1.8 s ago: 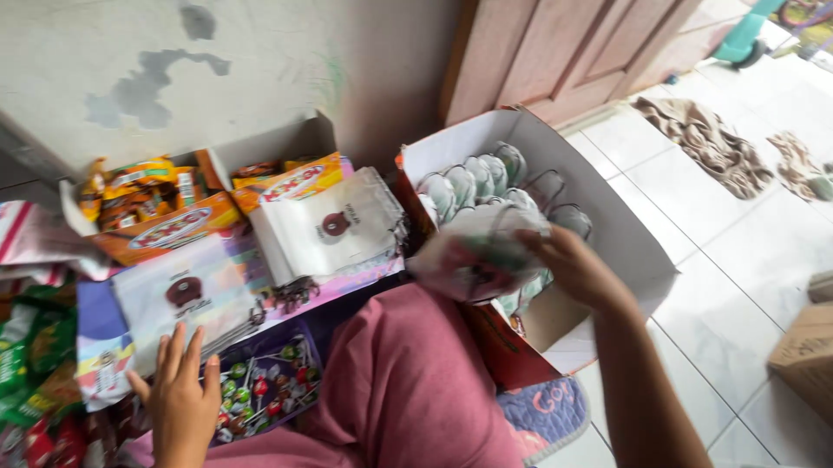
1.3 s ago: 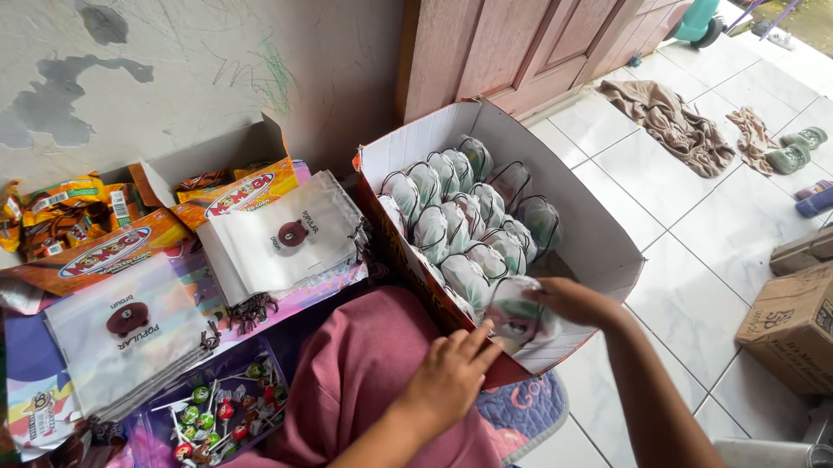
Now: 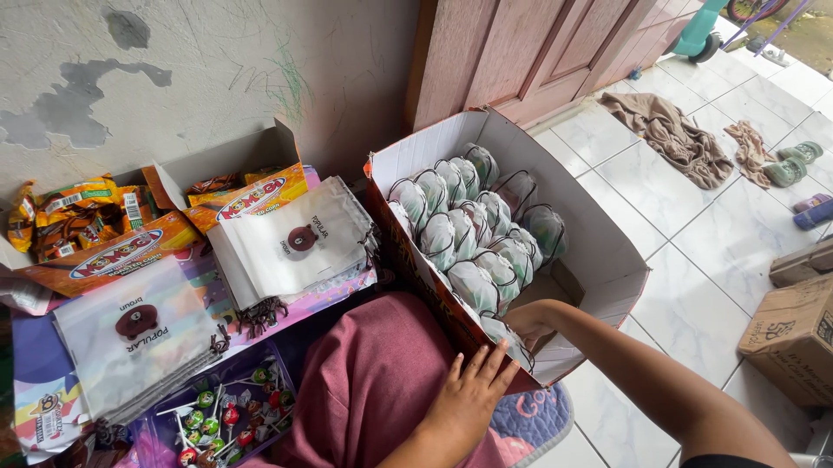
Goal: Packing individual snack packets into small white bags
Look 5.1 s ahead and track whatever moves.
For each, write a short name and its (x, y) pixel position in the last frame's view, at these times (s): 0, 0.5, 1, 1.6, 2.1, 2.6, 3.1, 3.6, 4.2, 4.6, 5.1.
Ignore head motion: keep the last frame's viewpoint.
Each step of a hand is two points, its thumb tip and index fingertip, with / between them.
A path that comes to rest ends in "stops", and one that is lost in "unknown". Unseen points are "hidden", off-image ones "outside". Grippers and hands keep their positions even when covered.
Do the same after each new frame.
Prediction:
green Garuda Rosta snack packet: hidden hidden outside outside outside (130, 420) (192, 421) (195, 425) (205, 413) (218, 394) (233, 451)
left hand: (488, 395)/(516, 362) (445, 395)/(468, 364) (78, 431)/(91, 416) outside outside (68, 458)/(58, 435) (155, 431)/(159, 422) (145, 431)/(156, 439) (156, 439)/(183, 448) (186, 433)/(189, 462) (173, 447)/(222, 385)
right hand: (514, 329)/(517, 337) (522, 309)/(531, 324) (251, 373)/(224, 350) (202, 435)/(167, 439) (182, 437)/(157, 439) (201, 386)/(209, 385) (220, 366)/(218, 365) (221, 359)/(233, 369) (234, 342)/(254, 355) (240, 326)/(259, 336) (204, 396)/(221, 398)

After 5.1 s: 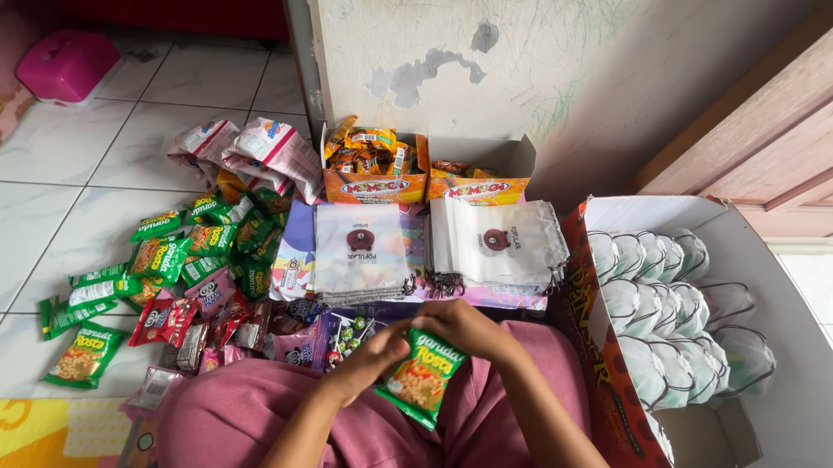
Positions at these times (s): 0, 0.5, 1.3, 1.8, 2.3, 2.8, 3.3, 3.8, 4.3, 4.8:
green Garuda Rosta snack packet: (422, 376) (409, 343) (415, 336) (493, 249) (497, 217) stops
red Hello Panda snack packet: (163, 321) (163, 321) (163, 321) (163, 321) (163, 321) (172, 315) (172, 306) (430, 349) (402, 327) (409, 336)
left hand: (403, 346)/(420, 323) (394, 328)/(399, 335) (405, 323)/(401, 332) (332, 303)/(334, 280) (215, 301)/(221, 288) (184, 329)/(162, 304) (164, 318)/(160, 304) (413, 366)/(438, 355) (377, 318)/(378, 334) (378, 326)/(375, 348)
right hand: (414, 323)/(421, 332) (423, 320)/(419, 328) (429, 318)/(434, 331) (510, 236)/(508, 243) (509, 203)/(516, 200) (506, 285)/(497, 274) (500, 285)/(489, 273) (442, 285)/(405, 316) (419, 308)/(410, 306) (429, 301)/(447, 320)

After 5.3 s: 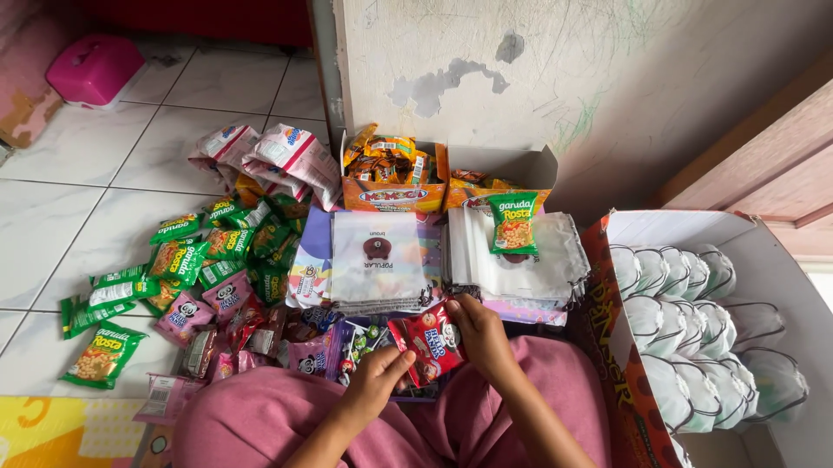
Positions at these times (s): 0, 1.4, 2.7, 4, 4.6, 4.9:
red Hello Panda snack packet: (428, 343) (434, 342) (519, 239) stops
orange Momogi snack packet: hidden hidden hidden (452, 238) (403, 315) (407, 324)
left hand: (412, 355)/(398, 379) (418, 331)/(423, 336) (365, 290)/(372, 282) (397, 305)/(390, 279) (381, 306)/(383, 329) (382, 317)/(396, 327)
right hand: (450, 305)/(458, 323) (454, 313)/(457, 338) (542, 228)/(559, 222) (484, 239)/(484, 244) (426, 294)/(430, 315) (425, 294)/(431, 317)

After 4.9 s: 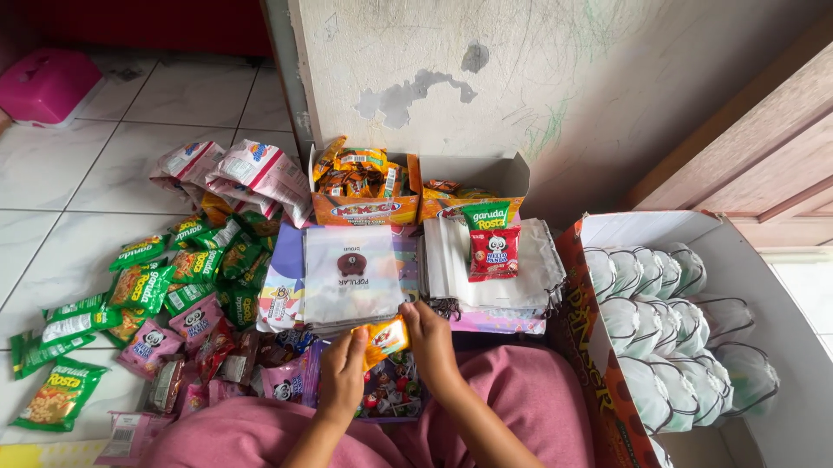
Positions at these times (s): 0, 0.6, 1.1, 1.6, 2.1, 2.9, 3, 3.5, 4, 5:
orange Momogi snack packet: (385, 341) (387, 344) (392, 346) (382, 340) (399, 330) (470, 228) (464, 232) (460, 244) stops
left hand: (361, 333)/(376, 342) (367, 333)/(360, 361) (367, 330)/(360, 357) (357, 327)/(371, 330) (380, 339)/(385, 353) (350, 316)/(355, 332) (352, 316)/(355, 333) (340, 311)/(348, 328) (345, 316)/(348, 331) (360, 316)/(361, 305)
right hand: (404, 306)/(412, 330) (420, 305)/(409, 322) (425, 305)/(425, 329) (413, 301)/(407, 325) (431, 295)/(415, 310) (473, 249)/(485, 261) (471, 253)/(481, 264) (382, 367)/(385, 369) (373, 369)/(373, 359) (531, 253)/(541, 246)

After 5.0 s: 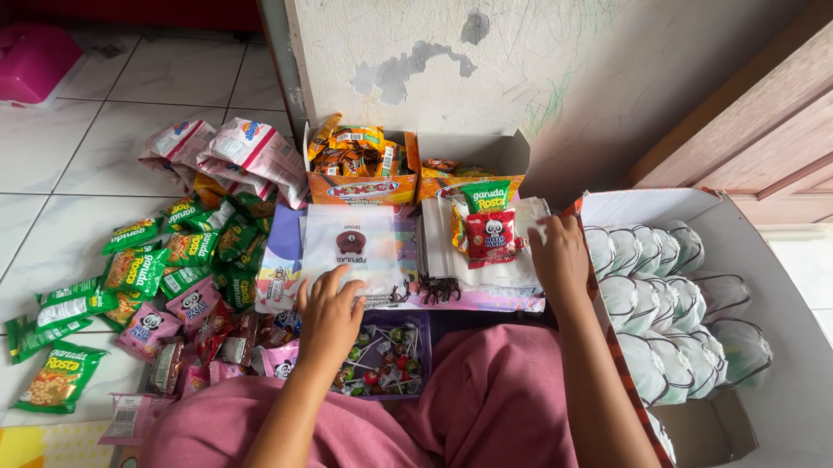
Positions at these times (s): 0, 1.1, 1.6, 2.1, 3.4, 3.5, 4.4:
green Garuda Rosta snack packet: (485, 199) (425, 294) (413, 304) (402, 296) (381, 323) (381, 324) (363, 294)
white drawstring bag with bear print: (350, 247) (351, 266) (334, 294) (384, 290) (398, 345) (398, 343) (389, 316)
left hand: (360, 299)/(360, 288) (374, 299)/(374, 299) (390, 310)/(390, 318) (417, 340)/(419, 325) (366, 329)/(371, 316) (369, 326)/(372, 313) (354, 300)/(356, 296)
right hand: (531, 234)/(541, 226) (453, 280)/(454, 274) (414, 324)/(418, 316) (411, 324)/(412, 298) (440, 321)/(435, 310) (442, 322)/(436, 310) (479, 210)/(467, 197)

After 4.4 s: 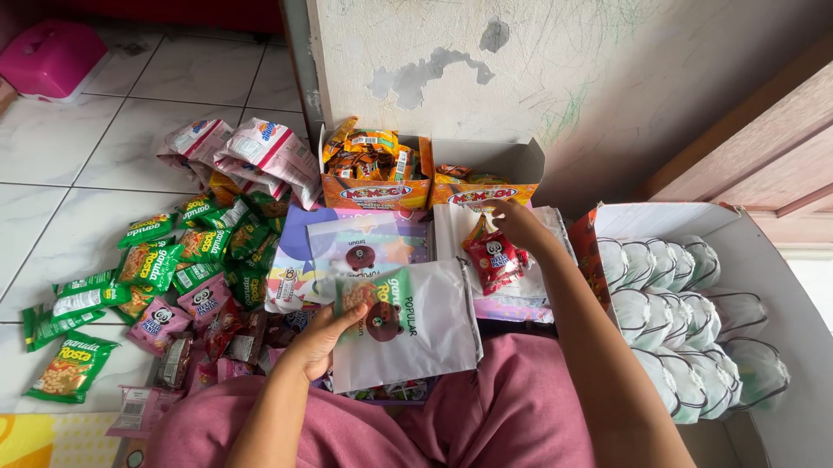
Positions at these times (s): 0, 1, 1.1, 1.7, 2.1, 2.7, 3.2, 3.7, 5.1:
green Garuda Rosta snack packet: (375, 302) (376, 302) (381, 310) (380, 306) (386, 312) (388, 316) (385, 311) (385, 313) (403, 356)
orange Momogi snack packet: (479, 229) (497, 301) (471, 321) (444, 340) (437, 348) (379, 355) (366, 353) (358, 362) (401, 305)
white drawstring bag with bear print: (401, 325) (404, 320) (408, 331) (407, 326) (411, 335) (405, 347) (406, 340) (406, 343) (430, 346)
left hand: (366, 307)/(368, 303) (366, 305)/(368, 304) (374, 311)/(374, 308) (370, 310)/(367, 302) (383, 316)/(379, 305) (384, 318)/(384, 308) (378, 314)/(380, 305) (382, 320)/(383, 309) (378, 329)/(390, 318)
right hand: (494, 221)/(482, 207) (528, 315)/(520, 310) (512, 324)/(500, 327) (467, 348)/(457, 329) (455, 354)/(451, 333) (457, 351)/(451, 339) (467, 352)/(458, 347) (462, 334)/(450, 336) (500, 261)/(478, 228)

